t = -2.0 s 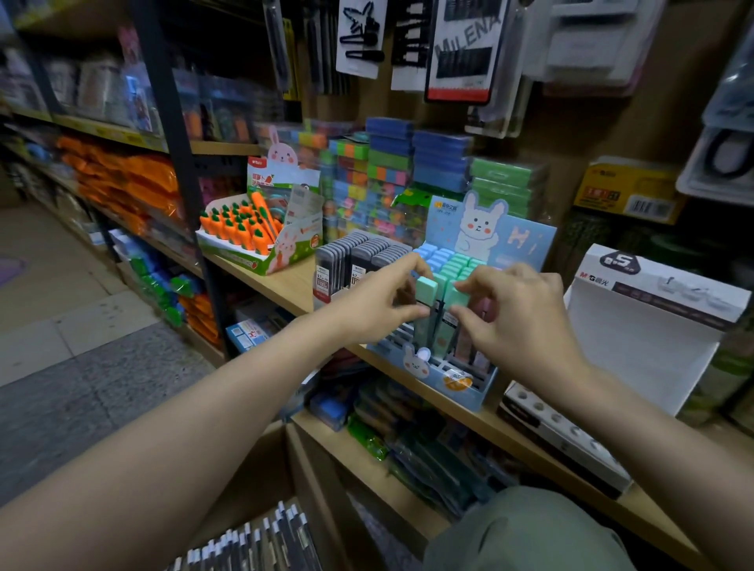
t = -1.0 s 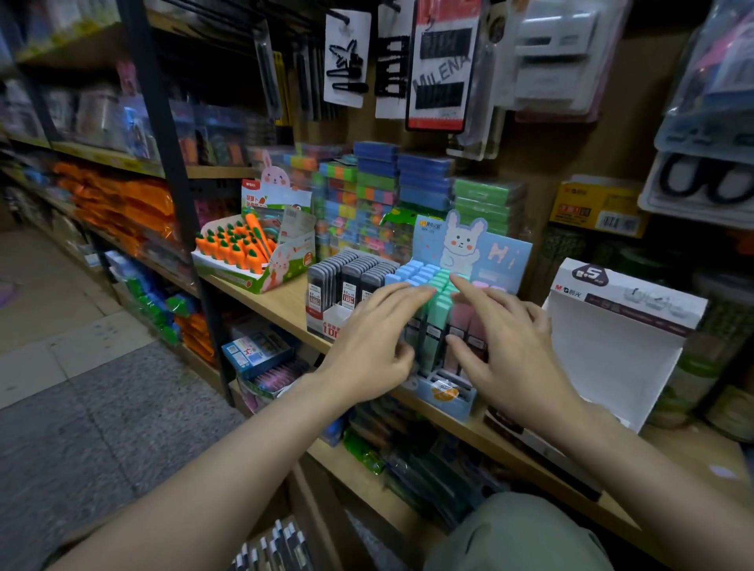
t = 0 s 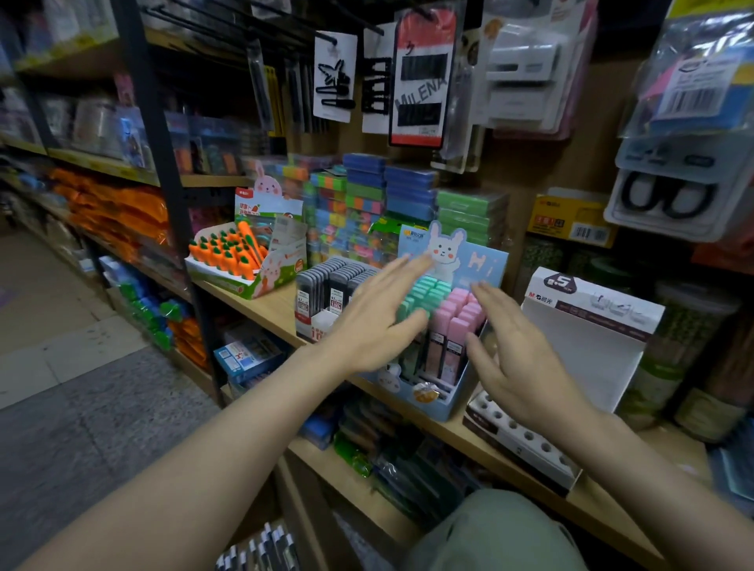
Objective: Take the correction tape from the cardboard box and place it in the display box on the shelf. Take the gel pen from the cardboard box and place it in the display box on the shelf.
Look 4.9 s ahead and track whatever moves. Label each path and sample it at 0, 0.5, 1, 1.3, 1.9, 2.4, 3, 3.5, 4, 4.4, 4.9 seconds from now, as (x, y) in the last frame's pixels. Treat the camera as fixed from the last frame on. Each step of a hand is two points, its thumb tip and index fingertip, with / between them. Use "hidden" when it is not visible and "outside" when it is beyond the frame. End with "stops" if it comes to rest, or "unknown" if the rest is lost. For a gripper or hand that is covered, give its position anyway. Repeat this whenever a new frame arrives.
white pen display box: (571, 365) (571, 365) (571, 365) (571, 365) (571, 365) (571, 365) (571, 365) (571, 365) (571, 365) (571, 365) (555, 372)
bunch of white-capped gel pens: hidden outside outside outside outside outside outside outside (185, 505) (272, 429) (302, 419)
white-capped gel pen: hidden hidden hidden hidden hidden hidden (270, 552) (260, 552) (244, 491) (328, 476) (511, 383)
left hand: (423, 307)/(436, 255) outside outside outside outside outside outside outside (214, 462)/(208, 486) (305, 384)/(314, 406) (324, 371)/(327, 389)
right hand: (466, 331)/(469, 284) (240, 556)/(249, 532) outside/(260, 555) outside/(246, 549) outside/(273, 533) outside/(272, 561) outside/(277, 567) (262, 564)/(269, 560) (254, 467)/(246, 490) (317, 415)/(296, 436) (503, 394)/(531, 397)

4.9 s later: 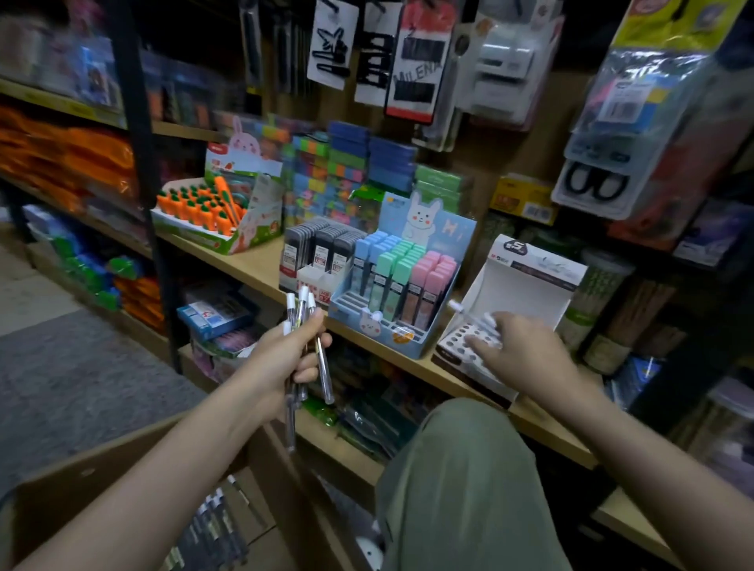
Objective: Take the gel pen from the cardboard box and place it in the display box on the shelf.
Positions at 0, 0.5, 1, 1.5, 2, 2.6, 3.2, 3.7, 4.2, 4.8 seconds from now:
white pen display box: (509, 312) (493, 304) (456, 298) stops
bunch of white-capped gel pens: (302, 351) (310, 364) (332, 331) (279, 307) (300, 322) (309, 334) (311, 338) (317, 327) (334, 347) (325, 351)
white-capped gel pen: (477, 320) (444, 342) (412, 334) (446, 325) (466, 287) (468, 288) (458, 288) (451, 282) hidden hidden
white-capped gel pen: hidden hidden (394, 294) (322, 279) (338, 298) (346, 313) (349, 318) (370, 337) (470, 294) (459, 292)
left hand: (323, 310)/(324, 326) (332, 332)/(332, 342) (368, 302)/(369, 315) (310, 265)/(317, 277) (329, 282)/(328, 293) (336, 302)/(343, 308) (343, 305)/(345, 317) (350, 304)/(366, 305) (362, 331)/(370, 331) (353, 326)/(356, 330)
right hand: (469, 331)/(489, 334) (435, 352)/(440, 327) (385, 307)/(379, 328) (413, 274)/(402, 309) (471, 255)/(467, 257) (476, 269)/(476, 271) (460, 279)/(464, 267) (356, 322)/(350, 283) (467, 276)/(479, 234) (463, 279)/(465, 254)

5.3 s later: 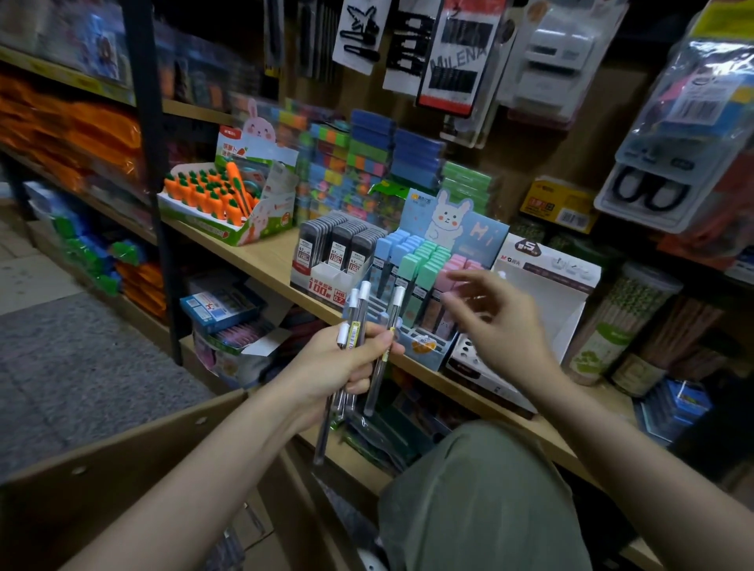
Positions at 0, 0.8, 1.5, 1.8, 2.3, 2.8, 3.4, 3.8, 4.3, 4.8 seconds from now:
bunch of white-capped gel pens: (351, 359) (343, 373) (348, 374) (358, 366) (363, 363) (335, 360) (347, 373) (351, 368) (366, 360) (357, 350)
white-capped gel pen: (384, 351) (499, 297) (489, 300) (488, 302) hidden hidden hidden hidden hidden hidden
white-capped gel pen: hidden hidden hidden (370, 348) (385, 334) (451, 309) (493, 303) (490, 303) hidden hidden
white-capped gel pen: hidden hidden hidden hidden hidden hidden hidden (366, 332) (389, 327) (503, 310)
left hand: (391, 335)/(399, 343) (362, 330)/(369, 342) (373, 352)/(383, 339) (383, 343)/(402, 331) (393, 343)/(413, 351) (363, 323)/(379, 320) (375, 357)/(383, 336) (375, 354)/(390, 336) (395, 349)/(418, 336) (385, 331)/(405, 318)
right hand: (448, 295)/(448, 270) (507, 283)/(515, 257) (489, 286)/(493, 265) (487, 297)/(493, 272) (397, 302)/(403, 281) (468, 286)/(475, 264) (503, 287)/(515, 268) (488, 289)/(498, 277) (465, 298)/(472, 266) (520, 281)/(547, 245)

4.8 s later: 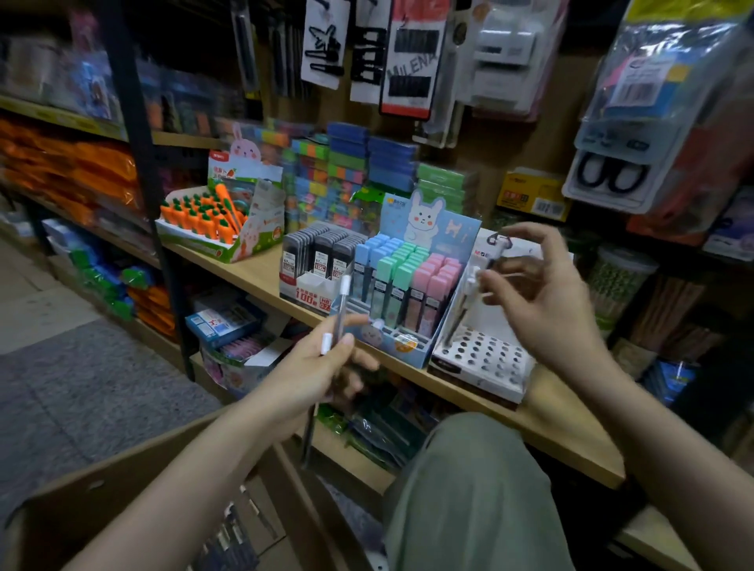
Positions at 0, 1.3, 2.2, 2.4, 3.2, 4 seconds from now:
bunch of white-capped gel pens: (330, 353) (403, 369) (386, 361) (382, 352) hidden hidden
white-capped gel pen: (468, 304) (478, 304) (484, 299) (484, 299) hidden hidden
white-capped gel pen: (341, 316) (422, 314) (508, 296) (499, 294) (481, 300) hidden
white-capped gel pen: hidden hidden hidden hidden (399, 342) (438, 337)
left hand: (356, 333)/(375, 319) (418, 355)/(428, 334) (399, 348)/(413, 333) (398, 341)/(413, 329) (401, 355)/(417, 334) (435, 352)/(441, 336)
right hand: (480, 274)/(499, 238) (484, 283)/(488, 257) (509, 271)/(534, 239) (495, 282)/(517, 257) (481, 281)/(492, 272) (464, 303)/(468, 270)

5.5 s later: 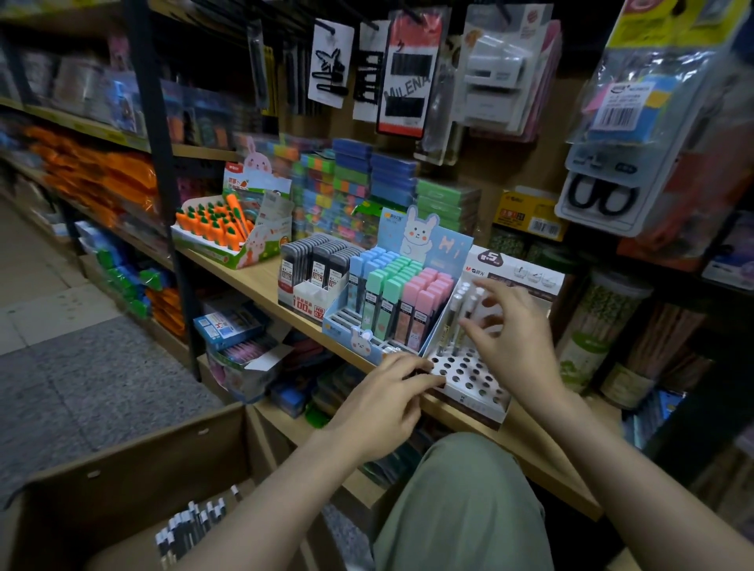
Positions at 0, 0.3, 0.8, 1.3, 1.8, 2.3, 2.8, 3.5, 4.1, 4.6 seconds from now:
white-capped gel pen: (467, 316) (453, 326) (453, 326) (453, 326) (453, 326) (453, 326) (453, 326) hidden hidden hidden
bunch of white-capped gel pens: hidden hidden (173, 547) (174, 535) (185, 533) (171, 525) (200, 425) (353, 374) (364, 370) (364, 372)
white-capped gel pen: hidden hidden hidden hidden (228, 518) (221, 500) (260, 425) (449, 344) (480, 318) (466, 324)
left hand: (418, 390)/(445, 369) (256, 441)/(267, 427) outside (189, 551)/(156, 551) (184, 555)/(177, 552) (187, 500)/(190, 519) (238, 407)/(251, 418) (366, 345)/(375, 352) (373, 348)/(381, 354) (378, 346)/(379, 357)
right hand: (464, 316)/(471, 283) (279, 407)/(279, 398) (227, 542)/(246, 506) (213, 530)/(239, 497) (223, 532)/(238, 527) (207, 500)/(197, 515) (239, 420)/(220, 460) (444, 334)/(440, 318) (472, 315)/(488, 281) (458, 328)/(471, 292)

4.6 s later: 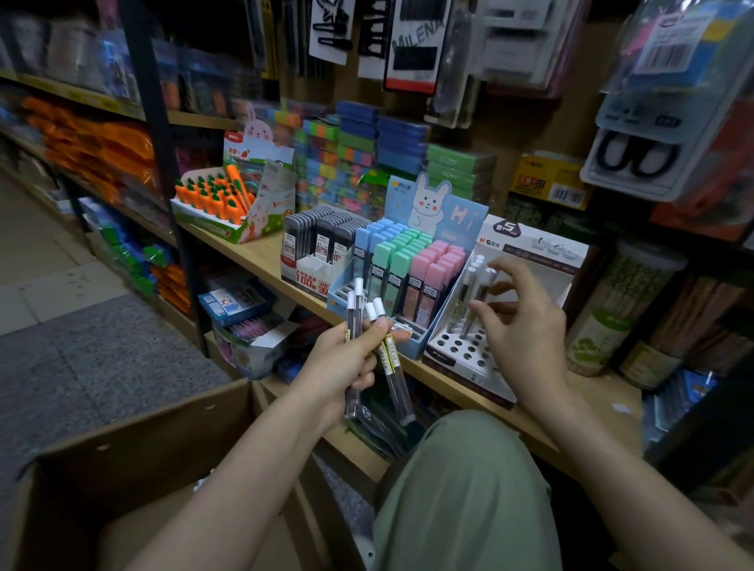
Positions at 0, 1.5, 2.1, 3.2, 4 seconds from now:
bunch of white-capped gel pens: (370, 350) (385, 334) (399, 337) (381, 344) (377, 356)
white-capped gel pen: hidden (402, 352) (425, 354) (501, 295) (499, 290)
left hand: (384, 322)/(386, 334) (410, 305)/(420, 311) (428, 324)/(435, 325) (418, 316)/(418, 327) (389, 347)/(402, 336)
right hand: (470, 303)/(486, 264) (512, 262)/(519, 251) (501, 261)/(510, 259) (496, 262)/(505, 233) (503, 266)/(510, 247)

